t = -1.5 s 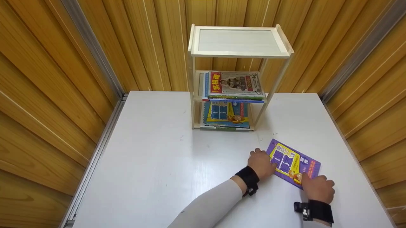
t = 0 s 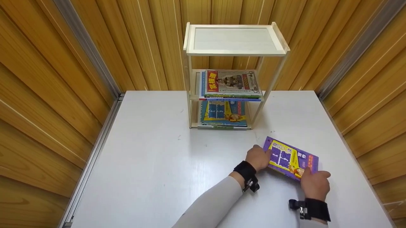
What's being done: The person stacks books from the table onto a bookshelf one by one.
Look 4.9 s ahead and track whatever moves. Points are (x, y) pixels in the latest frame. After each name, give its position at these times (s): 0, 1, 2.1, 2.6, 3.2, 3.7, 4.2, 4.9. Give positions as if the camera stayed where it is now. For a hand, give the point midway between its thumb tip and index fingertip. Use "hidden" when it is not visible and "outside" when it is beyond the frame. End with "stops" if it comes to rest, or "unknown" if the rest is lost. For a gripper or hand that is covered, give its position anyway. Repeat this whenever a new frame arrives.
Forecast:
purple and yellow book: (290, 159) (262, 151) (227, 135) (226, 127) (224, 119) stops
left hand: (268, 153) (243, 150) (211, 139) (210, 130) (208, 121) (209, 123) (204, 130) (215, 144)
right hand: (319, 173) (288, 161) (252, 137) (250, 129) (250, 123) (253, 122) (255, 129) (241, 145)

